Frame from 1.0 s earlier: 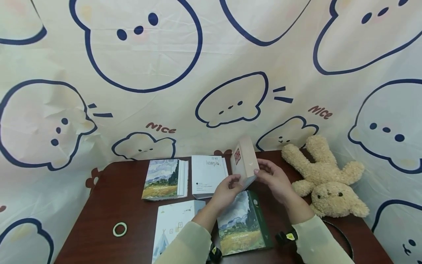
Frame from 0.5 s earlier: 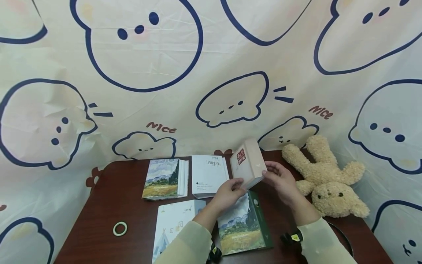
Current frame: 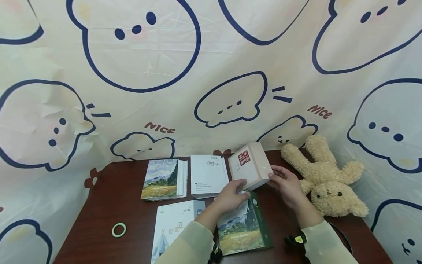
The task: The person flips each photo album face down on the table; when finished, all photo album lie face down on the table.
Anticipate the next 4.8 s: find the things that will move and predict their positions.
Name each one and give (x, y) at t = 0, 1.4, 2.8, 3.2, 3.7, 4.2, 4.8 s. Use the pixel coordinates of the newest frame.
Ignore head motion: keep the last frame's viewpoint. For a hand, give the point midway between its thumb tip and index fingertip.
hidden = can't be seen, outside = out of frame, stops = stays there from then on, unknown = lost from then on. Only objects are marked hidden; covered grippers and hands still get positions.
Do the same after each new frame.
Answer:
left hand: (244, 186) (243, 186) (232, 181) (221, 178) (207, 176) (196, 176) (192, 179)
right hand: (265, 170) (268, 183) (251, 174) (237, 174) (223, 177) (212, 181) (206, 183)

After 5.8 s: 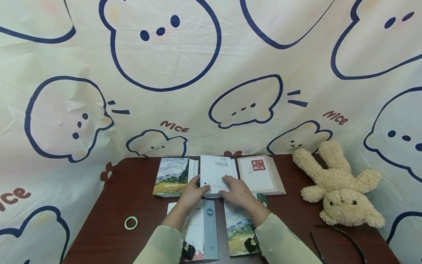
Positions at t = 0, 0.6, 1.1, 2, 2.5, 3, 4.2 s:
white photo album: (218, 175) (217, 175) (214, 174) (209, 172) (205, 171) (203, 171) (209, 170)
left hand: (200, 180) (199, 180) (195, 177) (193, 172) (190, 171) (190, 168) (199, 167)
right hand: (216, 185) (215, 185) (212, 182) (209, 179) (208, 179) (205, 179) (210, 171)

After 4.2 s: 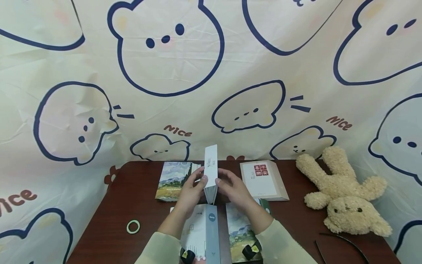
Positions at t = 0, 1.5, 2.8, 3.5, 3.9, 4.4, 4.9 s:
white photo album: (211, 174) (224, 176) (224, 177) (222, 179) stops
left hand: (201, 171) (217, 185) (217, 188) stops
right hand: (212, 175) (230, 176) (234, 180) (233, 183) stops

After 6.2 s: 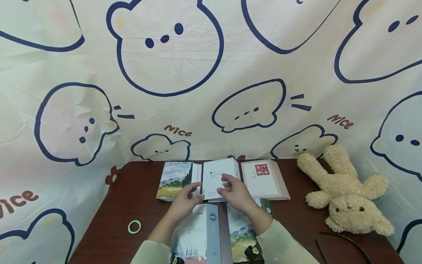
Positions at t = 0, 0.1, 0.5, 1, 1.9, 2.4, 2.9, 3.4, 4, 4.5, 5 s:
small wheat-field painting photo album: (179, 181) (179, 181) (179, 181) (179, 181) (180, 181) (179, 181) (177, 181) (172, 181) (168, 179) (165, 178) (164, 177)
left hand: (198, 189) (195, 190) (186, 190) (174, 189) (160, 188) (158, 189) (155, 189) (148, 188) (146, 184) (146, 182) (148, 181)
right hand: (216, 182) (214, 182) (204, 184) (195, 189) (185, 190) (183, 191) (182, 193) (178, 195) (174, 195) (171, 196) (166, 198)

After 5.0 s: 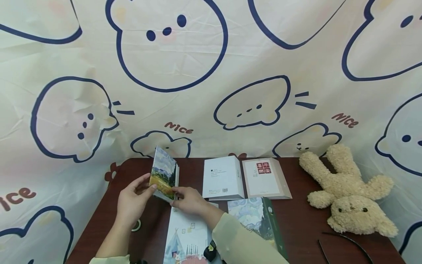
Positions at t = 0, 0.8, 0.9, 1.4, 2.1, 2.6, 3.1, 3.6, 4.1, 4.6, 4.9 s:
small wheat-field painting photo album: (164, 175) (165, 173) (166, 173) (166, 173) (170, 172) (175, 172) (180, 172) (184, 174) (183, 175) (182, 176) (180, 177)
left hand: (148, 179) (154, 177) (155, 177) (157, 178) (162, 180) (167, 184) (171, 187) (174, 189) stops
right hand: (166, 196) (163, 193) (164, 191) (163, 185) (168, 177) (174, 172) (180, 172) (187, 176) (190, 179) (190, 182) (190, 185)

